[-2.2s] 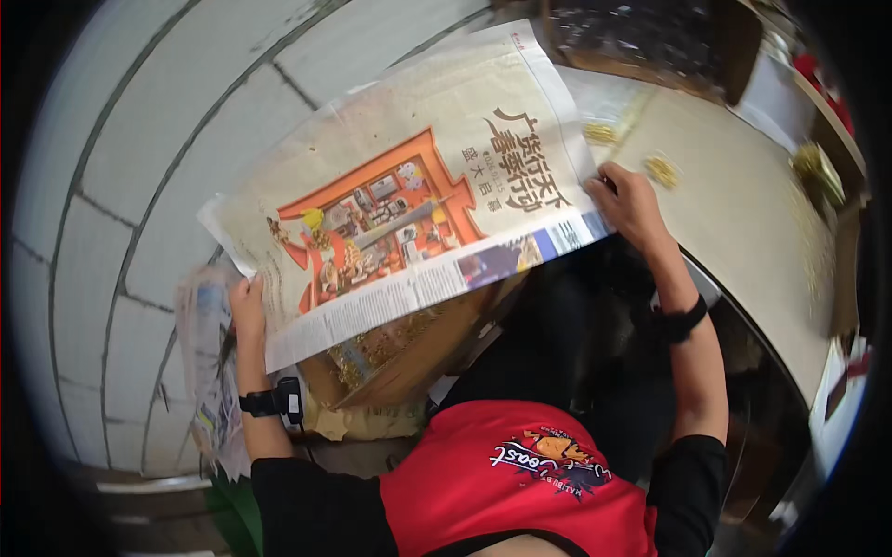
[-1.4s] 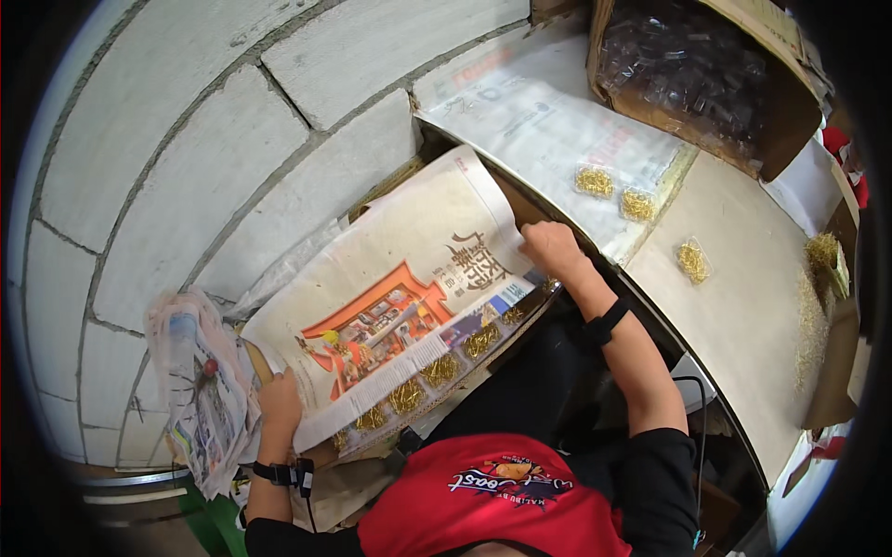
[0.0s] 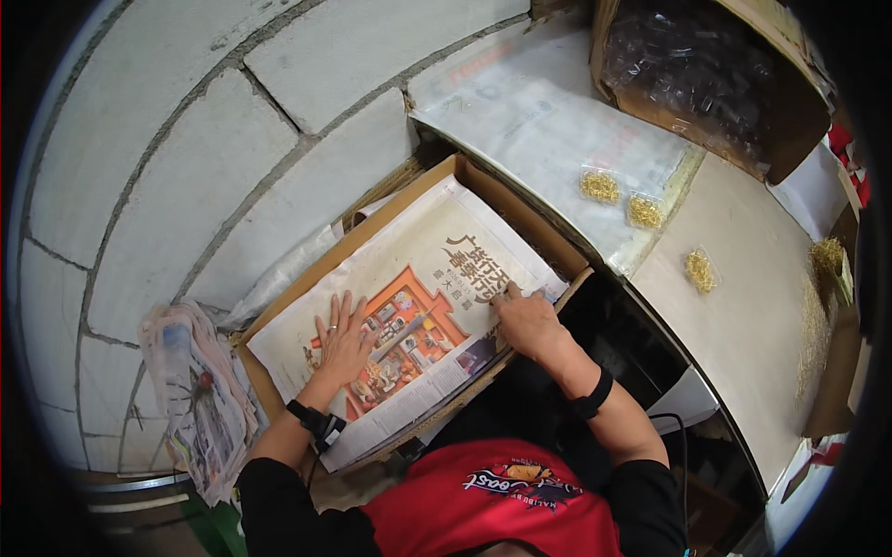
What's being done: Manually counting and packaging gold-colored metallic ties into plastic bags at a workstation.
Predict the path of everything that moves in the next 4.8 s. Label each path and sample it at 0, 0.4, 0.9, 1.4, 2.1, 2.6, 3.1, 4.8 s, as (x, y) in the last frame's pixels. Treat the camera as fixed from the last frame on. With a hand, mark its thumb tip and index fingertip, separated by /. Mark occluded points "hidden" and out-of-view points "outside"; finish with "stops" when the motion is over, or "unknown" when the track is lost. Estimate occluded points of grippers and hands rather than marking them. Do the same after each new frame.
newspaper sheet with orange picture: (404, 317) (403, 324) (425, 311) (433, 298) (407, 309) stops
clear plastic tray of gold ties: (700, 270) (700, 270) (700, 270) (705, 249) (624, 277) (537, 251) (547, 263) (543, 266)
clear plastic tray of gold ties: (599, 187) (599, 187) (599, 187) (599, 187) (599, 187) (599, 187) (599, 187) (551, 192)
left hand: (372, 335)/(359, 299) (359, 356)/(338, 323) (487, 246)/(491, 230) (531, 217)/(526, 203) (638, 254)/(630, 254) (536, 229)/(532, 232) (538, 245)/(535, 245) (536, 191)/(533, 203)
right hand: (514, 322)/(503, 300) (520, 328)/(519, 308) (740, 309)/(747, 295) (740, 250)/(733, 253) (674, 272)/(668, 273) (674, 195)/(672, 207) (675, 209)/(673, 213) (587, 197)/(588, 202)

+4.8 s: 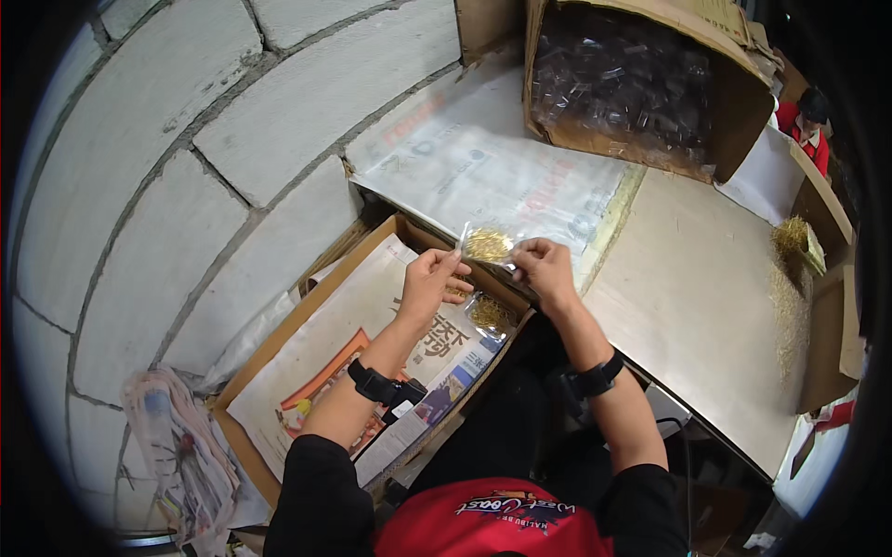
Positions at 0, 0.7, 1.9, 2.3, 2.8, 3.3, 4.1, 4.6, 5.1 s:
clear plastic tray of gold ties: (486, 245) (459, 277) (456, 299) (407, 247) stops
cardboard box of empty clear trays: (638, 86) (638, 86) (638, 86) (638, 86) (638, 86) (638, 86) (638, 86) (638, 74) (661, 76)
bunch of loose gold ties: hidden hidden hidden hidden hidden (776, 289) (776, 289) (767, 272) (774, 287)
left hand: (458, 253)/(459, 263) (433, 264)/(435, 277) (436, 296)/(434, 304) (390, 241)/(391, 247) (408, 255)/(403, 263) (423, 279)/(416, 282) (626, 93)/(605, 69) (577, 58)/(573, 72) (600, 68)/(598, 79)
right hand: (512, 251)/(514, 255) (491, 277)/(489, 276) (483, 302)/(486, 308) (566, 339)/(561, 330) (599, 391)/(594, 384) (690, 463)/(690, 448) (808, 300)/(811, 297) (763, 231)/(768, 221) (768, 258)/(771, 243)

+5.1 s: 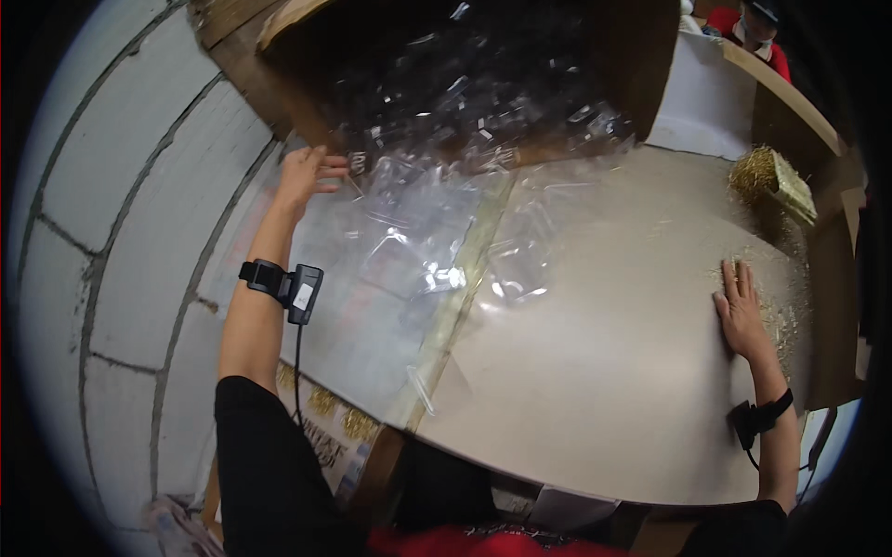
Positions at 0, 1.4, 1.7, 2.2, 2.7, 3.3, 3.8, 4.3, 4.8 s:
cardboard box of empty clear trays: (467, 70) (458, 347) stops
bunch of loose gold ties: (746, 292) (635, 422) (626, 418) (602, 454) (542, 530) hidden hidden hidden hidden
left hand: (320, 145)/(333, 157) outside outside outside outside outside outside outside outside
right hand: (717, 299)/(722, 266) (653, 527)/(674, 489) (641, 527)/(679, 497) outside/(606, 550) outside outside outside outside outside

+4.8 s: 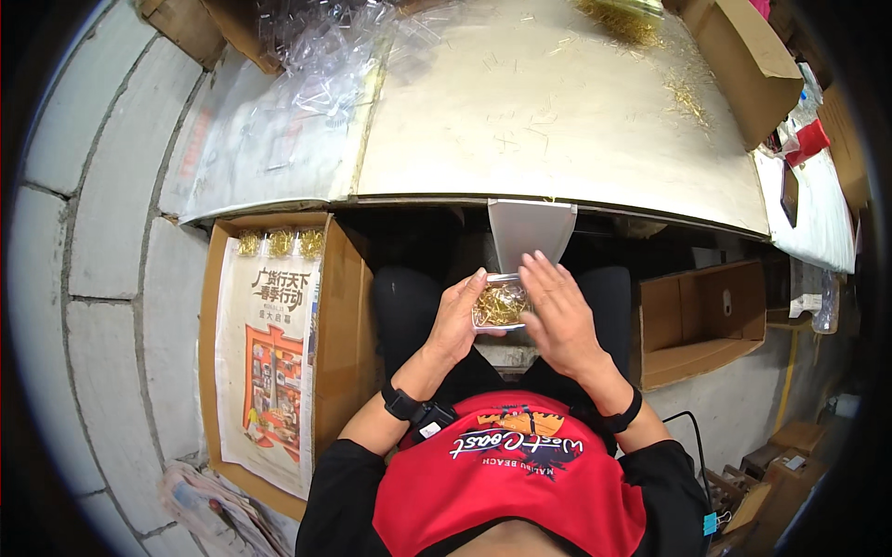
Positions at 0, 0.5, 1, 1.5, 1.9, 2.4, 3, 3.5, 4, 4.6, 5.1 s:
clear plastic tray: (499, 305) (479, 307) (524, 305) (518, 305) (513, 324) (520, 335) (518, 328) (505, 317) (512, 328) (505, 312) (483, 319)
left hand: (482, 275)/(504, 282) (466, 292)/(475, 288) (513, 274)/(528, 278) (500, 271)/(519, 274) (499, 292)/(517, 300) (506, 297)/(530, 306) (505, 296)/(522, 290) (501, 308)/(506, 290) (510, 308)/(520, 293) (477, 283)/(504, 282) (442, 292)/(476, 292)
right hand: (520, 317)/(520, 278) (530, 289)/(527, 247) (540, 239)/(539, 205) (533, 258)/(523, 220) (578, 332)/(572, 312) (535, 349)/(533, 320) (525, 340)/(531, 281) (546, 334)/(556, 280) (529, 340)/(531, 295) (515, 356)/(503, 314) (541, 334)/(536, 294)

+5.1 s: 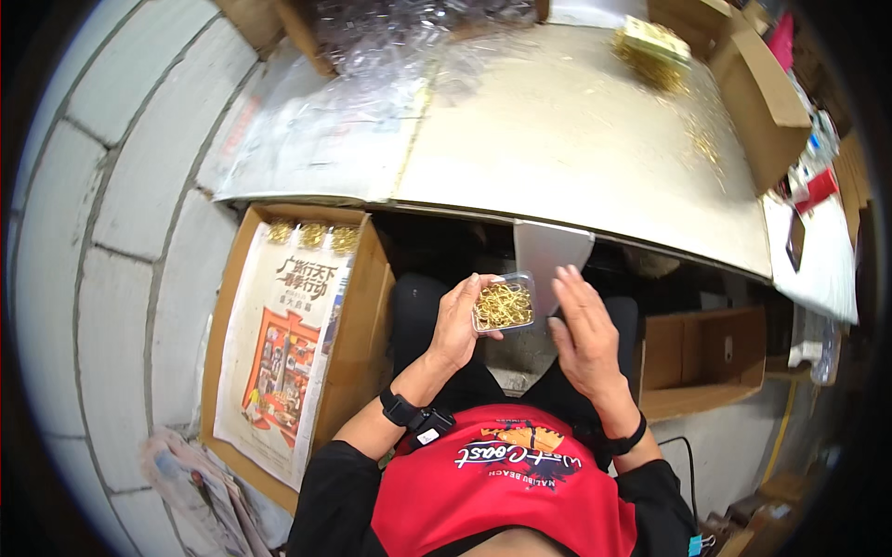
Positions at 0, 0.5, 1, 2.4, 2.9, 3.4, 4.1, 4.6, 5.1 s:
clear plastic tray: (503, 305) (298, 289) (322, 273) hidden (340, 270) stops
clear plastic tray: hidden hidden hidden (450, 70) (534, 165) (510, 265) (535, 305) (523, 316) (519, 322)
bunch of loose gold ties: (704, 143) (704, 143) (704, 143) (605, 94) (645, 120) (645, 120) (557, 199) hidden hidden
left hand: (471, 277)/(499, 283) (264, 286)/(276, 282) (300, 274)/(301, 274) (445, 90)/(442, 87) (523, 180)/(513, 186) (497, 246)/(509, 242) (522, 275)/(544, 285) (514, 286)/(538, 301) (511, 292)/(531, 300)
right hand: (553, 323)/(553, 283) (516, 339)/(502, 305) (563, 279)/(558, 250) (596, 112)/(601, 88) (569, 156)/(576, 138) (602, 218)/(609, 201) (564, 219)/(571, 189) (588, 308)/(578, 286) (518, 331)/(532, 284)

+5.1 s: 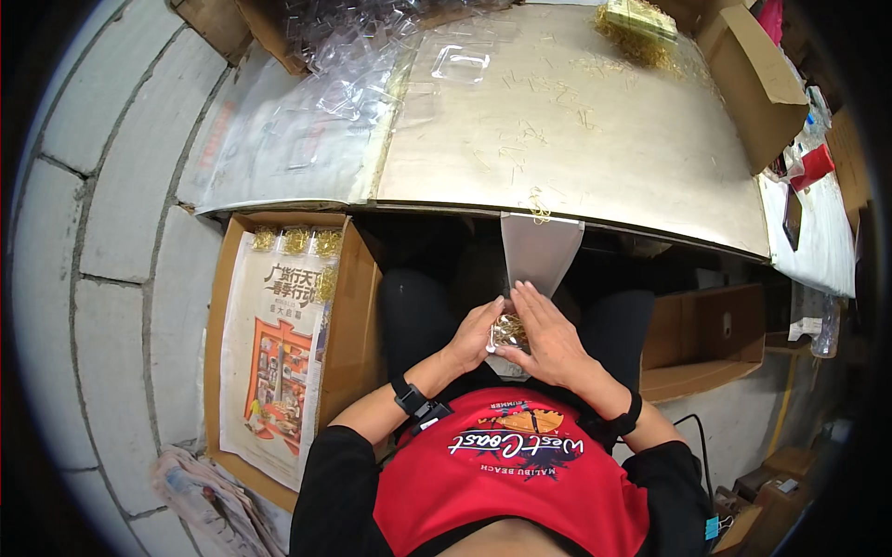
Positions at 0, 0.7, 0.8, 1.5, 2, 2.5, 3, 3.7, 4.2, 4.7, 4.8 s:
clear plastic tray: (507, 331) (506, 306) (505, 306) (507, 306) (485, 328) (521, 309) (521, 310) (505, 310) (514, 302) (516, 293) (519, 300)
left hand: (498, 298)/(520, 305) (486, 273)/(512, 283) (486, 273)/(512, 283) (504, 285)/(518, 281) (471, 300)/(490, 310) (510, 278)/(529, 286) (507, 278)/(525, 285) (494, 281)/(512, 289) (501, 271)/(520, 276) (501, 271)/(516, 270) (507, 277)/(522, 277)
right hand: (506, 343)/(519, 293) (538, 304)/(544, 262) (555, 291)/(562, 253) (522, 303)/(522, 289) (559, 212)/(572, 180) (529, 189)/(528, 165) (534, 272)/(522, 246) (515, 330)/(514, 298) (520, 311)/(521, 276) (547, 272)/(550, 254) (534, 278)/(537, 268)

